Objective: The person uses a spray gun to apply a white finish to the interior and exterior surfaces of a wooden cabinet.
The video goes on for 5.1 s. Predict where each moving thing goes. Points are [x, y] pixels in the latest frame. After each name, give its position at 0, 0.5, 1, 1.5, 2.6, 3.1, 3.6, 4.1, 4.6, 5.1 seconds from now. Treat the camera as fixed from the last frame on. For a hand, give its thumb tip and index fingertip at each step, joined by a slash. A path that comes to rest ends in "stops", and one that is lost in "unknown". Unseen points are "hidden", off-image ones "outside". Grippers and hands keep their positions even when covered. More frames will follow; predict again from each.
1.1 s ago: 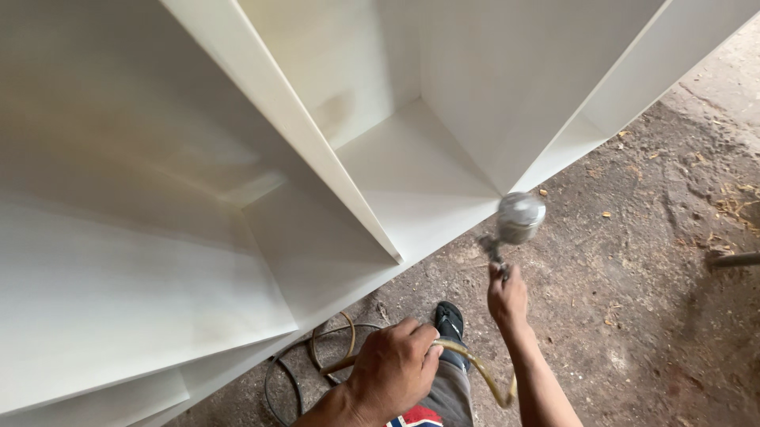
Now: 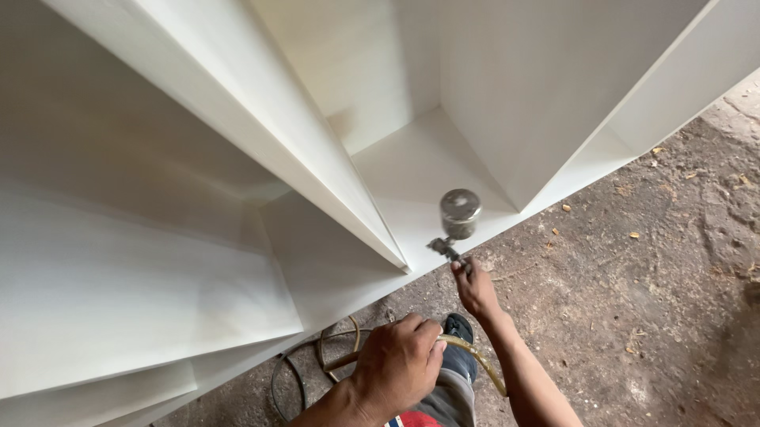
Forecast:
metal spray gun with paint cup: [454, 235] [478, 211] [488, 198] [453, 188] [500, 191] outside outside outside outside [753, 394]
yellow air hose: [463, 345] [455, 335] [451, 329] [446, 312] [427, 332] outside outside outside outside outside
left hand: [442, 344]/[433, 337] [438, 334]/[428, 330] [435, 336]/[428, 332] [430, 318]/[421, 312] [406, 338]/[400, 320] outside outside outside outside outside
right hand: [459, 262]/[462, 274] [474, 238]/[475, 247] [475, 221]/[480, 229] [452, 214]/[453, 221] [487, 225]/[488, 225] outside outside outside outside outside

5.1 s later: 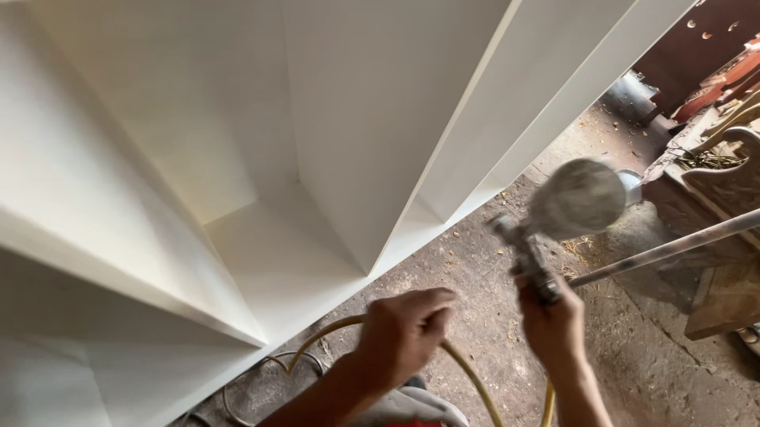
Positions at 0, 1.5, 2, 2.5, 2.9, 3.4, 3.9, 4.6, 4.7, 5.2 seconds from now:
metal spray gun with paint cup: [543, 228] outside [592, 129] [549, 158] [756, 21] [710, 56] outside [402, 58] [397, 75] [397, 162]
yellow air hose: [451, 351] [457, 287] [456, 291] [454, 290] [468, 261] [453, 253] [414, 231] [396, 242] [395, 247] [408, 288]
left hand: [455, 309]/[459, 299] [439, 258]/[420, 266] [442, 295]/[430, 283] [441, 293]/[429, 285] [442, 264]/[428, 254] [426, 255]/[413, 240] [400, 251]/[392, 231] [386, 258]/[378, 250] [383, 265]/[376, 254] [392, 297]/[386, 294]
right hand: [524, 286]/[518, 278] [758, 76]/[737, 72] [573, 180]/[569, 191] [534, 197]/[535, 208] [710, 88]/[698, 80] [649, 103]/[632, 97] [445, 51]/[442, 56] [391, 95]/[402, 106] [388, 110]/[398, 118] [399, 189]/[405, 201]

